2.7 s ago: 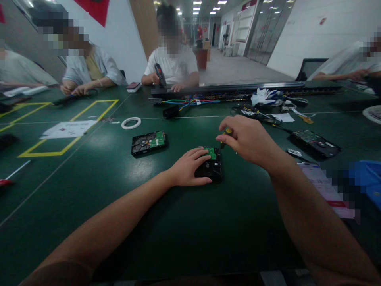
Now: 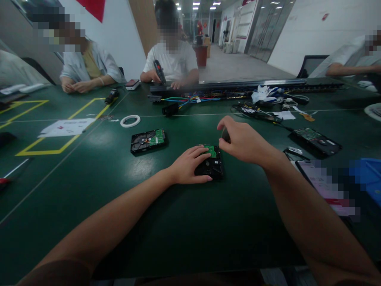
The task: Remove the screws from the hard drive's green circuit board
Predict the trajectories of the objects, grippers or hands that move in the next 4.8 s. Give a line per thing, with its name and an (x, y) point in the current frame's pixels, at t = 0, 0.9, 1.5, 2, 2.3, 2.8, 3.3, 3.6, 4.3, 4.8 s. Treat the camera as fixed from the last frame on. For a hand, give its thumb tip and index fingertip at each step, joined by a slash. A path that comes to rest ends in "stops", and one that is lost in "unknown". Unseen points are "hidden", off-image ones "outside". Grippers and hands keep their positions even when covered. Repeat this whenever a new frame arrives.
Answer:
right hand: (223, 138)/(218, 130) (219, 134)/(223, 130) (220, 139)/(221, 134) (221, 141)/(222, 136) (218, 140)/(220, 137) (216, 142)/(218, 138) (222, 143)/(219, 139) (223, 140)/(222, 139) (218, 142)/(216, 138) (222, 144)/(214, 141)

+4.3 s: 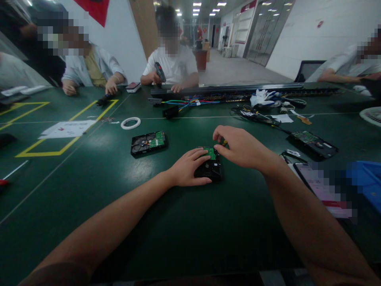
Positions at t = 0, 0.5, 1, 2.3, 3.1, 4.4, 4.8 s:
right hand: (218, 145)/(216, 142) (221, 148)/(214, 145) (221, 146)/(216, 142) (222, 140)/(219, 132) (214, 137)/(219, 134) (222, 132)/(221, 133) (220, 133)/(216, 135)

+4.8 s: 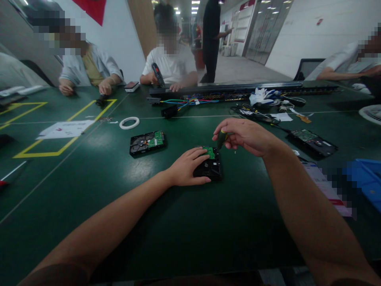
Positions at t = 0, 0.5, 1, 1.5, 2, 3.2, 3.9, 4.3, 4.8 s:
right hand: (219, 131)/(216, 134) (220, 130)/(217, 134) (222, 131)/(219, 133) (220, 130)/(217, 133) (220, 127)/(219, 132) (219, 133)/(216, 139) (222, 135)/(219, 143) (225, 133)/(222, 138) (222, 131)/(217, 136)

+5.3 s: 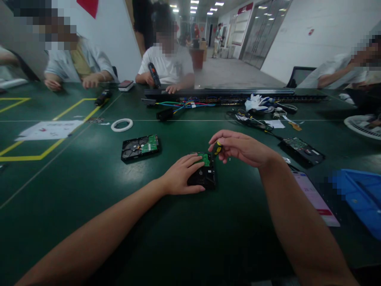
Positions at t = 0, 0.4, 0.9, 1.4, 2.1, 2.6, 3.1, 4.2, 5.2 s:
black and yellow screwdriver: (217, 149) (214, 145) (215, 139) (219, 147) (218, 151) (218, 151) (220, 152) (221, 153) (221, 156)
right hand: (216, 142)/(212, 144) (213, 139)/(208, 144) (213, 134)/(208, 137) (217, 139)/(214, 142) (216, 144)/(217, 144) (216, 145)/(214, 145) (216, 146)/(215, 147) (217, 145)/(218, 146) (214, 153)/(219, 150)

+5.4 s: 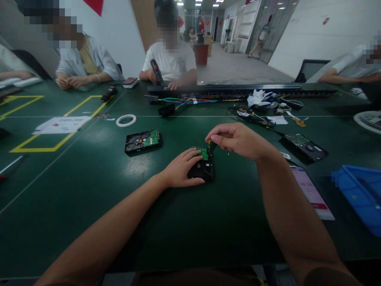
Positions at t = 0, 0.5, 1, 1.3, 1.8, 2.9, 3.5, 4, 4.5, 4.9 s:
right hand: (209, 138)/(207, 141) (211, 139)/(211, 139) (213, 139)/(208, 139) (213, 138)/(210, 138) (206, 140)/(219, 138) (215, 138)/(208, 137) (209, 139)/(215, 138) (214, 137)/(208, 134) (210, 139)/(211, 137) (210, 137)/(209, 138)

